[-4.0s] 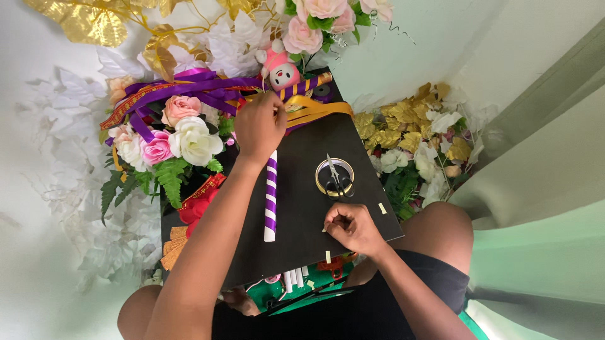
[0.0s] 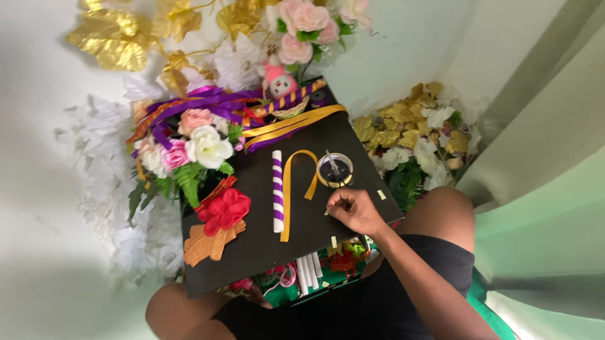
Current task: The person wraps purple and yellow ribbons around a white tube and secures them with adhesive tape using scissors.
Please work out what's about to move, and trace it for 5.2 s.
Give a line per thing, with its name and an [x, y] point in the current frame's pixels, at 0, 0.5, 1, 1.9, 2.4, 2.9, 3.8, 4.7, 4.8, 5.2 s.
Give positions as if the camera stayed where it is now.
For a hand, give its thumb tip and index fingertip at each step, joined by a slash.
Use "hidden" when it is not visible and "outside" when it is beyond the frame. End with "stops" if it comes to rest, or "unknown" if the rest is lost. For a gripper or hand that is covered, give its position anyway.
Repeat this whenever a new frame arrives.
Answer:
short yellow ribbon strip: [290, 161] [290, 161] [290, 161] [293, 152] [297, 167] [307, 196] [301, 219] [304, 211] [303, 205] [310, 189]
small piece of tape: [327, 212] [326, 213] [324, 208] [325, 209] [333, 194] [306, 172] [298, 175] [302, 175] [298, 178] [300, 172]
right hand: [328, 210]/[327, 210] [328, 209]/[328, 209] [326, 204]/[325, 205] [328, 205]/[326, 204] [338, 189]/[334, 188] [309, 163]/[307, 171] [303, 167]/[304, 172] [311, 162]/[304, 168] [321, 156]/[307, 161] [315, 185]/[311, 172]

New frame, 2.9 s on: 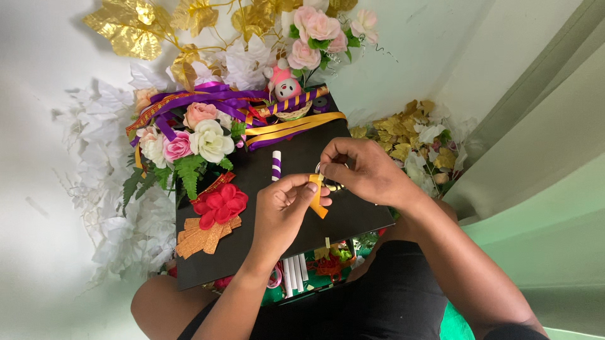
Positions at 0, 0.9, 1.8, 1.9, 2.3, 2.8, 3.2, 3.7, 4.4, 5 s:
white tube with purple ribbon stripes: [276, 170] [276, 170] [276, 170] [276, 170] [276, 170] [278, 174] [275, 162] [272, 191] [272, 220] [281, 227]
short yellow ribbon strip: [317, 196] [310, 218] [312, 211] [310, 205] [319, 190] [316, 181] [315, 182] [313, 192] [334, 224] [319, 228]
small piece of tape: [320, 173] [312, 175] [315, 175] [309, 178] [313, 172] [355, 137] [358, 145] [339, 144] [264, 173] [263, 177]
left hand: [319, 188]/[324, 179] [316, 186]/[324, 180] [313, 182]/[321, 184] [307, 183]/[316, 185] [313, 182]/[326, 179] [286, 174]/[271, 165] [277, 169]/[267, 160] [275, 173]/[271, 144] [275, 194]/[272, 152] [280, 198]/[272, 152]
right hand: [324, 164]/[321, 171] [318, 168]/[318, 172] [325, 164]/[317, 169] [335, 158]/[320, 163] [326, 186]/[322, 173] [354, 150]/[352, 145] [354, 156]/[354, 150] [338, 157]/[335, 157] [294, 179]/[294, 168] [283, 183]/[286, 179]

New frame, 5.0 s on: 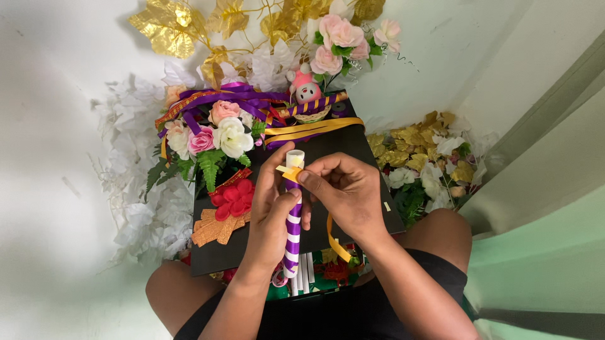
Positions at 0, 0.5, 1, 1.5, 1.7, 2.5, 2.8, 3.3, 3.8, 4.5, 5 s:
left hand: [295, 190]/[290, 147] [289, 182]/[289, 151] [289, 180]/[293, 154] [287, 178]/[294, 158] [284, 177]/[293, 160] [274, 174]/[290, 165] [277, 177]/[290, 167] [293, 184]/[293, 165] [278, 181]/[290, 168] [311, 199]/[295, 156] [307, 188]/[293, 158]
right hand: [298, 176]/[302, 173] [293, 181]/[297, 176] [296, 182]/[299, 176] [297, 183]/[301, 178] [296, 184]/[301, 179] [295, 190]/[298, 185] [291, 192]/[296, 186] [292, 189]/[297, 184] [290, 191]/[295, 185] [300, 184]/[305, 178] [305, 175]/[313, 165]

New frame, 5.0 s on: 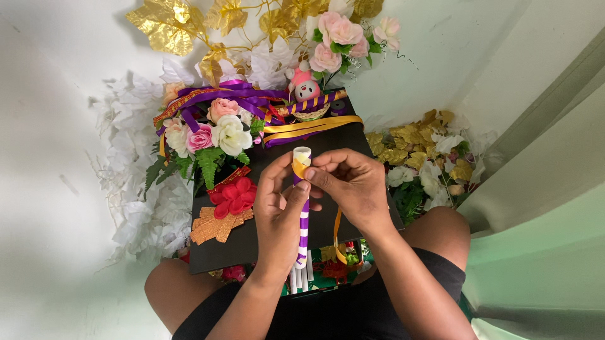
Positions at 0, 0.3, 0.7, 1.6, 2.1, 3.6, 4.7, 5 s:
white tube with purple ribbon stripes: [304, 210] [306, 214] [303, 214] [304, 212] [301, 210] [315, 231] stops
short yellow ribbon strip: [337, 221] [342, 224] [349, 220] [350, 225] [349, 222] [332, 218] stops
left hand: [306, 185]/[292, 155] [312, 189]/[291, 157] [305, 187]/[290, 153] [308, 188]/[293, 155] [301, 186]/[292, 154] [311, 199]/[324, 192] stops
right hand: [303, 172]/[312, 162] [300, 175]/[307, 169] [299, 176]/[302, 170] [297, 175]/[302, 175] [301, 182]/[300, 183] [327, 173]/[325, 171] [324, 180]/[319, 181] [317, 174]/[329, 179]

